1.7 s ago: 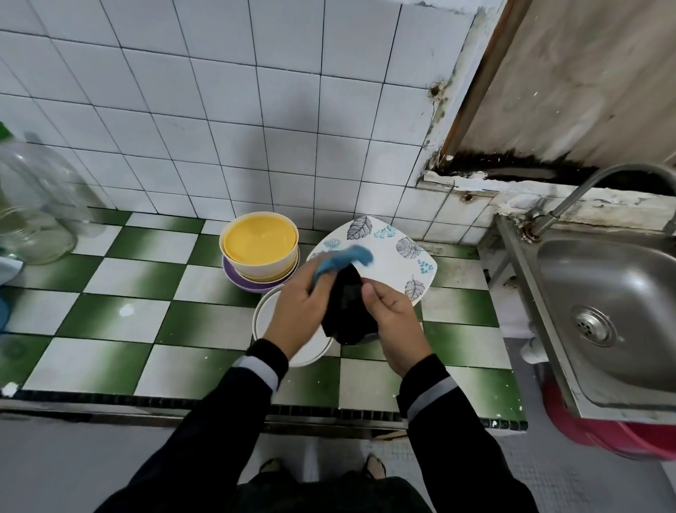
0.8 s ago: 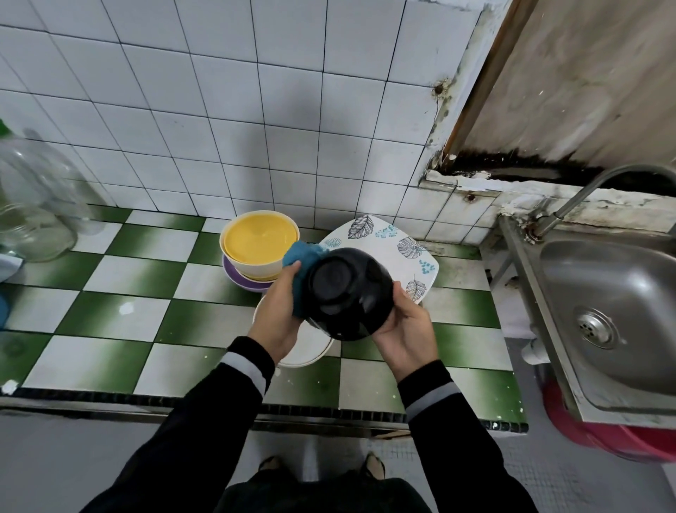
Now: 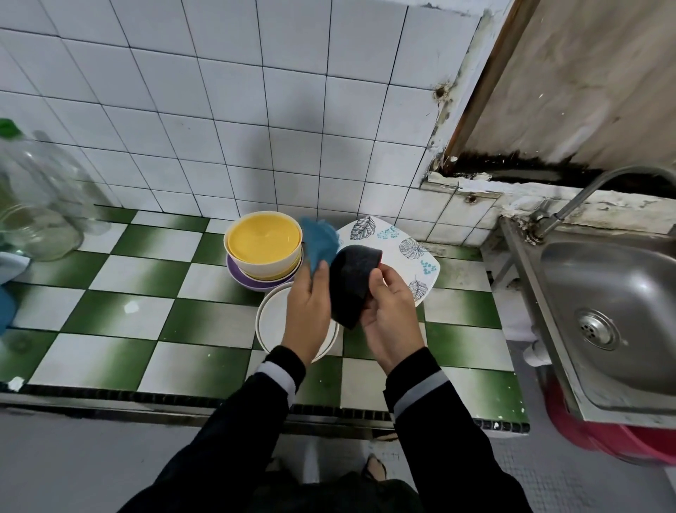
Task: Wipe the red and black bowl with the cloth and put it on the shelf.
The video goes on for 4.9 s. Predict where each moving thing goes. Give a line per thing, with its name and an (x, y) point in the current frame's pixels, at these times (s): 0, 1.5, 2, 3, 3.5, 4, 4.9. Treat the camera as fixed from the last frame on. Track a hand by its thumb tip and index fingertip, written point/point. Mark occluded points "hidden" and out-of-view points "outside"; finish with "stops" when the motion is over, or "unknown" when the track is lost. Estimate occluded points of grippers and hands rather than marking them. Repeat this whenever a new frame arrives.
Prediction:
red and black bowl: (353, 286) (349, 290) (362, 292) (344, 286) (358, 289) (331, 306) (356, 309)
blue cloth: (319, 242) (274, 257) (325, 268) (290, 267) (332, 281) (297, 260) (288, 255)
left hand: (324, 263)/(328, 251) (288, 271)/(290, 257) (320, 274)/(331, 276) (298, 280)/(304, 269) (346, 324)/(335, 277) (297, 283)/(302, 266) (308, 272)/(287, 251)
right hand: (370, 270)/(361, 260) (388, 280)/(381, 270) (393, 280)/(382, 268) (383, 282)/(378, 274) (379, 279)/(370, 267) (384, 288)/(386, 303) (387, 287)/(336, 301)

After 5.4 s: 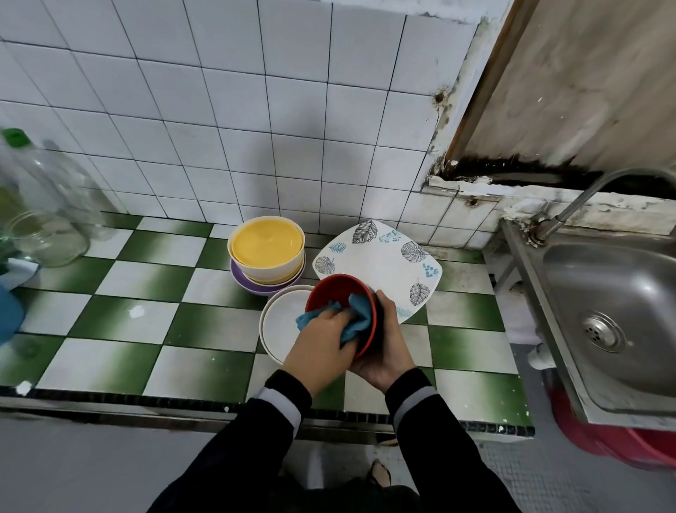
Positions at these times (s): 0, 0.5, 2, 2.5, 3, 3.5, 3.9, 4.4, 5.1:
red and black bowl: (344, 309) (361, 321) (383, 315) (529, 379) outside outside outside outside outside
blue cloth: (346, 315) (343, 301) (317, 279) (500, 340) outside outside outside outside outside
left hand: (353, 338)/(360, 317) (323, 274)/(336, 272) (324, 283)/(321, 264) (509, 341)/(500, 334) outside outside outside outside outside
right hand: (375, 292)/(333, 306) (384, 288)/(341, 295) (414, 298)/(379, 293) (624, 393)/(568, 373) outside outside outside outside outside

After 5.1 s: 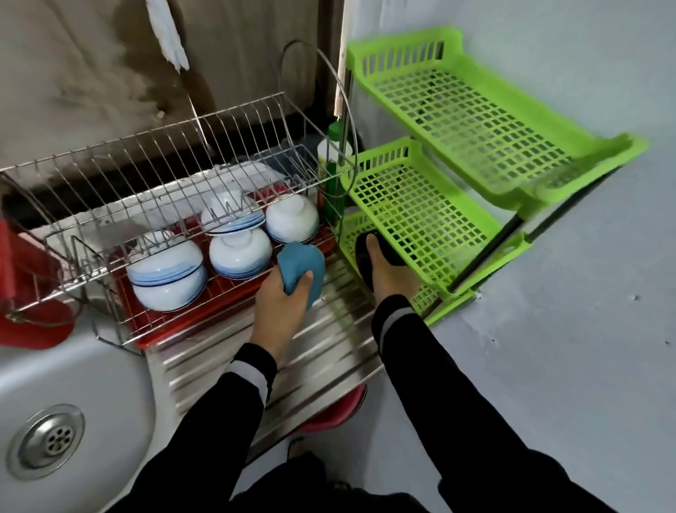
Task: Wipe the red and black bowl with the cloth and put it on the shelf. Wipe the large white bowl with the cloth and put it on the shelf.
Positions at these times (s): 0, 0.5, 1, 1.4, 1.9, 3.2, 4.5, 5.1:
red and black bowl: (378, 257) (387, 262) (396, 262) (396, 262) (396, 262) hidden hidden hidden
blue cloth: (302, 270) (289, 265) (259, 313) (184, 451) outside hidden hidden hidden
left hand: (308, 270)/(303, 255) (295, 266)/(292, 251) (269, 320)/(265, 310) (198, 452)/(194, 446) outside unknown
right hand: (369, 231)/(375, 275) (365, 258)/(406, 270) (316, 312)/(342, 276) (268, 408)/(273, 354) outside outside outside outside

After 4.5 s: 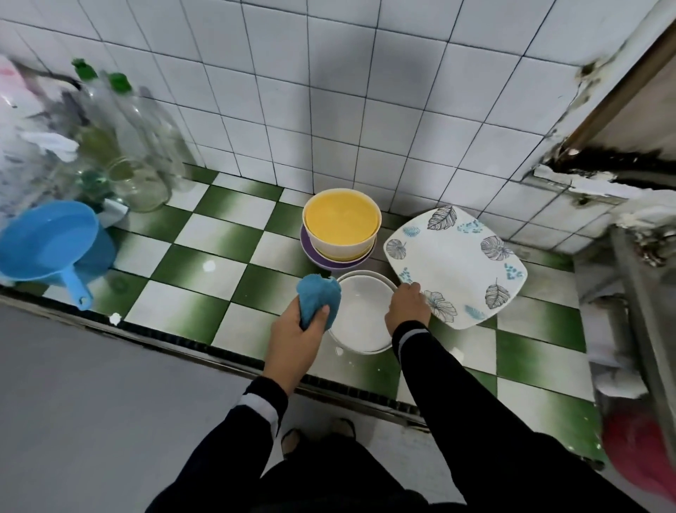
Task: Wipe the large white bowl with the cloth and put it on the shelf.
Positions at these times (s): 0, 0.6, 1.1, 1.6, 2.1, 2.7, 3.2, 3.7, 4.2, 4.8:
blue cloth: (318, 298) (333, 292) (323, 289) (321, 295) (310, 294) (384, 318) (401, 272) (368, 295) (398, 312) (398, 318)
large white bowl with blue stripes: (362, 313) (365, 312) (363, 312) (372, 295) (385, 301) (387, 298) (366, 291) (387, 301) (383, 303) (395, 298)
left hand: (325, 306)/(325, 296) (340, 295)/(337, 284) (330, 292)/(326, 281) (329, 298)/(324, 287) (320, 297)/(314, 284) (394, 339)/(400, 322) (415, 300)/(415, 279) (383, 322)/(381, 289) (405, 336)/(409, 334) (413, 329)/(411, 339)
right hand: (393, 310)/(407, 290) (390, 300)/(399, 279) (389, 305)/(399, 287) (373, 314)/(392, 282) (391, 300)/(415, 281) (421, 290)/(406, 284) (418, 286)/(386, 282) (432, 293)/(405, 284) (434, 293)/(398, 290) (439, 289)/(410, 279)

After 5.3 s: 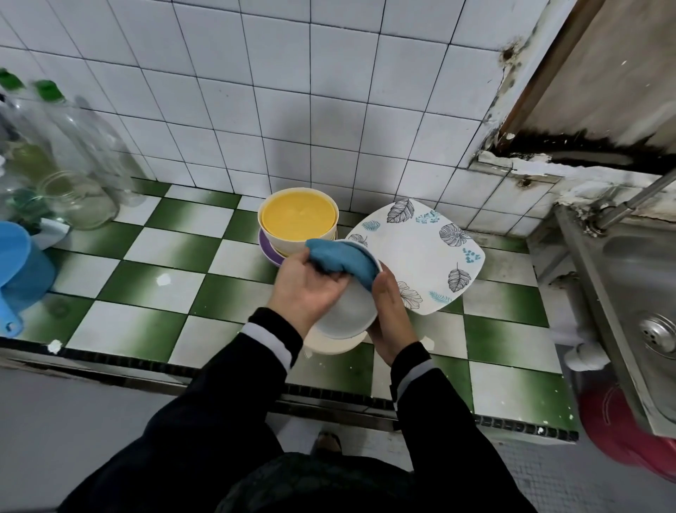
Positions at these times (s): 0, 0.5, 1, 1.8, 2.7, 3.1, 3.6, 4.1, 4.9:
blue cloth: (343, 260) (320, 253) (334, 292) (334, 279) (369, 314) (317, 282) (306, 303) (355, 254) (324, 232)
large white bowl with blue stripes: (345, 295) (342, 293) (358, 285) (340, 284) (353, 294) (362, 291) (358, 263) (352, 266) (358, 283)
left hand: (315, 245)/(339, 240) (336, 268)/(343, 256) (353, 316)/(358, 303) (357, 294)/(338, 273) (376, 331)/(370, 315) (352, 282)/(354, 267) (295, 264)/(307, 267) (377, 273)/(373, 244) (329, 238)/(338, 241)
right hand: (372, 268)/(366, 262) (383, 266)/(360, 266) (385, 264)/(379, 257) (370, 270)/(364, 264) (379, 264)/(363, 278) (394, 280)/(364, 294) (403, 260)/(395, 249) (375, 256)/(361, 244) (397, 258)/(385, 266)

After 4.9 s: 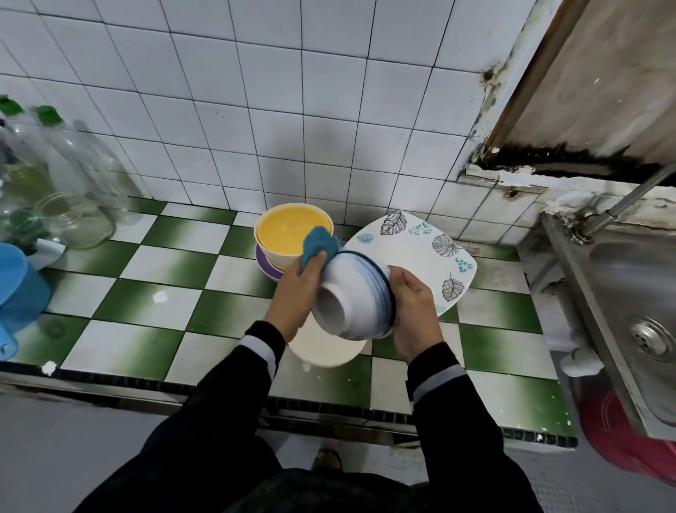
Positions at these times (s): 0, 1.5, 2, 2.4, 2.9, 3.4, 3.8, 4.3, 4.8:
blue cloth: (319, 246) (358, 268) (315, 278) (334, 286) (318, 261) (302, 264) (345, 271) (380, 298) (305, 265)
large white bowl with blue stripes: (354, 295) (351, 294) (366, 304) (363, 282) (345, 302) (359, 303) (360, 300) (354, 294) (363, 298)
left hand: (324, 253)/(333, 255) (367, 280)/(366, 252) (313, 268)/(329, 265) (353, 304)/(339, 269) (313, 277)/(313, 258) (318, 265)/(315, 259) (348, 304)/(340, 272) (386, 300)/(387, 309) (304, 252)/(308, 241)
right hand: (390, 270)/(380, 278) (374, 269)/(356, 269) (408, 274)/(388, 266) (393, 273)/(376, 263) (400, 273)/(386, 289) (400, 282)/(343, 295) (391, 284)/(346, 289) (395, 282)/(354, 284) (403, 284)/(360, 285)

